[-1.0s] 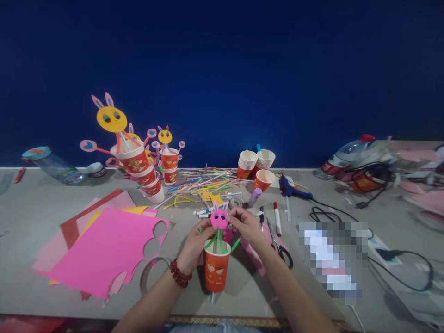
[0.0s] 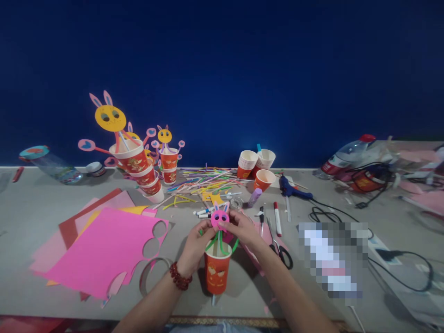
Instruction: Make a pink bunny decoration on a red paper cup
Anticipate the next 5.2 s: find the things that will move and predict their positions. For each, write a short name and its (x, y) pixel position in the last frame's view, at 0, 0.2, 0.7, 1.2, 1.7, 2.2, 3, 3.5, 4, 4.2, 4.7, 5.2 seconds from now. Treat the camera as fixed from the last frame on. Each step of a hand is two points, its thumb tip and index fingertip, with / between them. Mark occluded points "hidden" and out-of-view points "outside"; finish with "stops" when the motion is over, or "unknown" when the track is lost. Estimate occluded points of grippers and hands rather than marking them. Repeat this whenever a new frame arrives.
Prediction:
red paper cup with pink bunny: (217, 265) (218, 265) (218, 266) (218, 267) (218, 267) (218, 268) (223, 259) (213, 259) (177, 240) (174, 235) stops
left hand: (220, 226)/(220, 227) (221, 228)/(221, 227) (221, 228)/(220, 230) (221, 230)/(220, 230) (222, 230)/(220, 230) (221, 229)/(220, 229) (230, 271)/(225, 233) (219, 265)/(213, 237) (180, 231)/(174, 221) (178, 227)/(166, 211) (175, 225)/(163, 209) (166, 229)/(163, 216)
right hand: (219, 222)/(220, 221) (219, 222)/(220, 221) (217, 224)/(220, 223) (218, 224)/(221, 224) (218, 224)/(220, 224) (217, 227)/(219, 224) (230, 220)/(231, 218) (237, 223)/(229, 216) (226, 250)/(224, 254) (225, 255)/(225, 260) (224, 206)/(221, 204) (216, 198)/(216, 193)

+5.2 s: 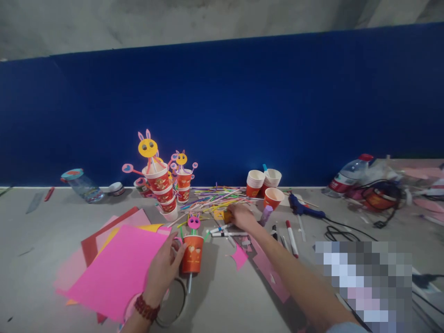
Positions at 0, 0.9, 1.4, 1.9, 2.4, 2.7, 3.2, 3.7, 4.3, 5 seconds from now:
yellow paper scrap: (228, 216) (211, 250) (209, 254) (208, 257) (212, 262) (215, 262) (222, 263) (242, 284) (245, 289) (245, 289)
yellow paper scrap: (218, 214) (218, 214) (216, 210) (217, 208) (220, 206) (222, 204) (225, 203) (238, 249) (243, 265) (243, 263)
left hand: (183, 245)/(179, 232) (209, 249)/(207, 258) (207, 252)/(207, 254) (206, 255)/(204, 258) (210, 259)/(208, 260) (213, 258)/(210, 258) (219, 261)/(216, 252) (233, 272)/(234, 267) (239, 265)/(236, 276) (243, 266)/(237, 265)
right hand: (228, 216)/(228, 211) (229, 220)/(232, 224) (220, 220)/(218, 213) (215, 213)/(215, 207) unknown

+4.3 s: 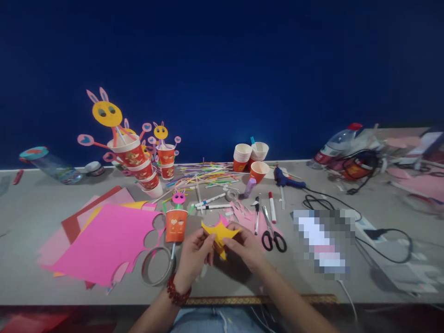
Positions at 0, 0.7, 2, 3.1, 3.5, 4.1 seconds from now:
yellow paper scrap: (221, 233) (221, 231) (220, 235) (227, 252) (227, 251) (226, 245)
left hand: (217, 233)/(215, 242) (222, 233)/(218, 233) (218, 235)/(218, 235) (223, 260)/(223, 264) (222, 257)/(224, 262) (219, 252)/(221, 255)
right hand: (224, 237)/(227, 236) (223, 235)/(228, 240) (227, 240)/(225, 231) (239, 262)/(237, 266) (238, 259)/(236, 262) (234, 247)/(233, 251)

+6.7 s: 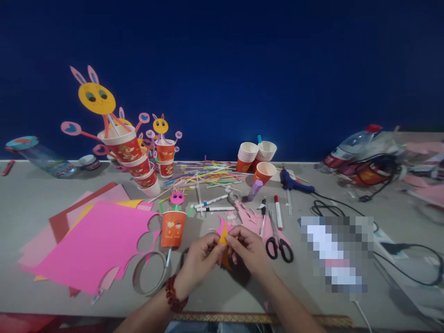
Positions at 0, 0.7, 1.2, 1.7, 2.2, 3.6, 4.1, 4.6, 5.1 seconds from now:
yellow paper scrap: (223, 238) (223, 238) (222, 249) (223, 241) (231, 251) (215, 234) (219, 249) (222, 250) (224, 249)
black-handled scissors: (276, 240) (276, 240) (276, 240) (276, 240) (276, 240) (298, 255) (231, 268) (234, 268) (235, 263)
left hand: (226, 242)/(222, 254) (226, 244)/(223, 254) (223, 238)/(222, 253) (225, 247)/(218, 252) (231, 253)/(226, 263) (216, 237)/(213, 241) (223, 242)/(221, 246) (226, 244)/(224, 249) (228, 242)/(227, 248)
right hand: (227, 235)/(229, 243) (226, 240)/(231, 255) (227, 242)/(231, 263) (232, 239)/(232, 258) (245, 252)/(241, 268) (289, 261)/(288, 257) (232, 292)/(235, 284) (232, 282)/(238, 282) (234, 276)/(241, 283)

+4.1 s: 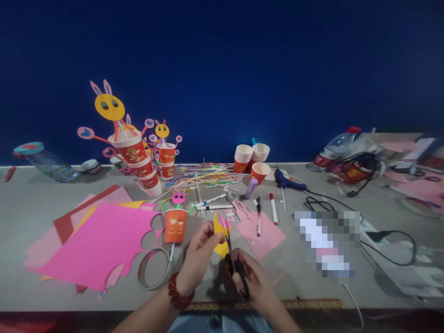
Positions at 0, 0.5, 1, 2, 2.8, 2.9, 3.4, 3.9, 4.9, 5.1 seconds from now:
yellow paper scrap: (220, 238) (223, 239) (224, 238) (233, 239) (221, 223) (222, 225) stops
black-handled scissors: (231, 256) (234, 256) (235, 252) (256, 229) (237, 258) (235, 256) (233, 249) (235, 249) (240, 251) (243, 254)
left hand: (223, 232)/(221, 236) (226, 233)/(224, 238) (228, 231)/(227, 237) (238, 244)/(230, 249) (223, 225)/(223, 228) (224, 227)/(225, 232) (227, 230)/(226, 236) (226, 228)/(225, 233) (227, 229)/(228, 233) (227, 229)/(229, 233)
right hand: (232, 274)/(235, 271) (232, 266)/(237, 269) (234, 261)/(240, 270) (242, 245)/(250, 237) (233, 273)/(239, 270) (232, 274)/(237, 270) (231, 264)/(237, 264) (232, 259)/(240, 265) (235, 260)/(249, 266) (236, 262)/(251, 265)

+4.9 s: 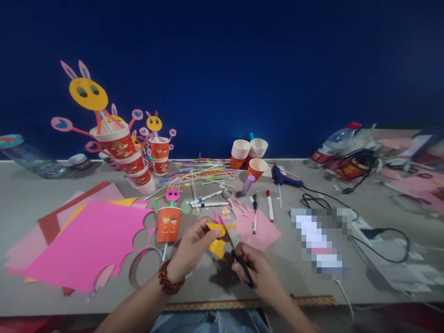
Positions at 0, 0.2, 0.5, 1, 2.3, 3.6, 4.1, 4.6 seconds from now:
black-handled scissors: (234, 252) (238, 254) (246, 246) (240, 227) (228, 252) (227, 248) (229, 248) (233, 249)
left hand: (221, 229)/(222, 234) (221, 230)/(224, 234) (221, 228)/(223, 231) (226, 239)/(226, 244) (217, 229)/(213, 231) stops
right hand: (229, 262)/(243, 266) (230, 263)/(246, 265) (237, 251)/(254, 257) (227, 239)/(235, 232) (222, 265)/(231, 261) (220, 260)/(232, 257) (222, 258)/(235, 259) (224, 259)/(240, 260)

